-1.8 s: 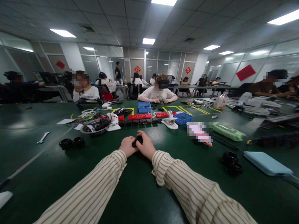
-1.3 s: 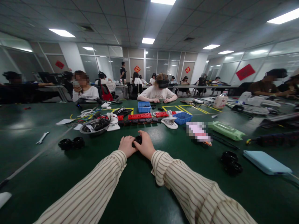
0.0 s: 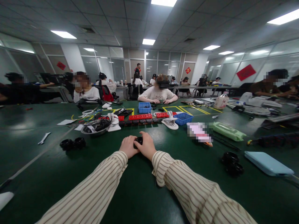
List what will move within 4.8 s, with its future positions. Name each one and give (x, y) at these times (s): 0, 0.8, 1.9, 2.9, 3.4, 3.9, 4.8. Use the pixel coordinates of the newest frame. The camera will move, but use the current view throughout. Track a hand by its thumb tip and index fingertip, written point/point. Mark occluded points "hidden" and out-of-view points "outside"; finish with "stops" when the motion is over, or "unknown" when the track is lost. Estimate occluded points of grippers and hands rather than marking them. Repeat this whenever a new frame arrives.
black plastic ring: (137, 142) (138, 142) (137, 143) (137, 142) (137, 142) (137, 142) (125, 143)
small black round part: (139, 140) (140, 140) (139, 140) (139, 140) (139, 139) (139, 140) (147, 136)
left hand: (138, 148)/(137, 139) (139, 147)/(137, 140) (139, 148)/(138, 143) (139, 149)/(138, 138) (138, 147)/(137, 142) (138, 148)/(137, 140) (129, 146)/(125, 142)
right hand: (136, 142)/(139, 133) (136, 142)/(140, 132) (139, 142)/(137, 133) (137, 142)/(138, 132) (138, 142)/(138, 133) (135, 142)/(138, 135) (143, 136)/(145, 134)

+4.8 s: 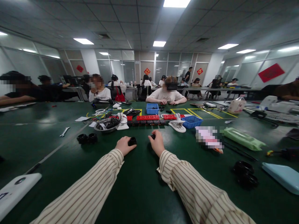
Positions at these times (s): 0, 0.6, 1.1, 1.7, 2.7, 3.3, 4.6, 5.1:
black plastic ring: (132, 142) (76, 147) stops
small black round part: (153, 136) (151, 139) (147, 142) (90, 146) (74, 143) stops
black round ring assembly: (243, 169) (243, 169) (243, 169) (243, 169) (243, 169) (243, 169) (140, 137) (140, 139)
left hand: (135, 145)/(132, 141) (82, 147)/(75, 148) (145, 146)/(142, 135) (96, 146)/(95, 139) (80, 144)/(73, 141) (162, 163)/(158, 147) (139, 137)/(141, 133) (142, 143)/(141, 138)
right hand: (150, 136)/(152, 134) (149, 140)/(149, 134) (150, 135)/(151, 131) (152, 133)/(151, 133) (151, 135)/(150, 137) (182, 115)/(181, 114) (139, 139)/(141, 135) (141, 138)/(141, 133)

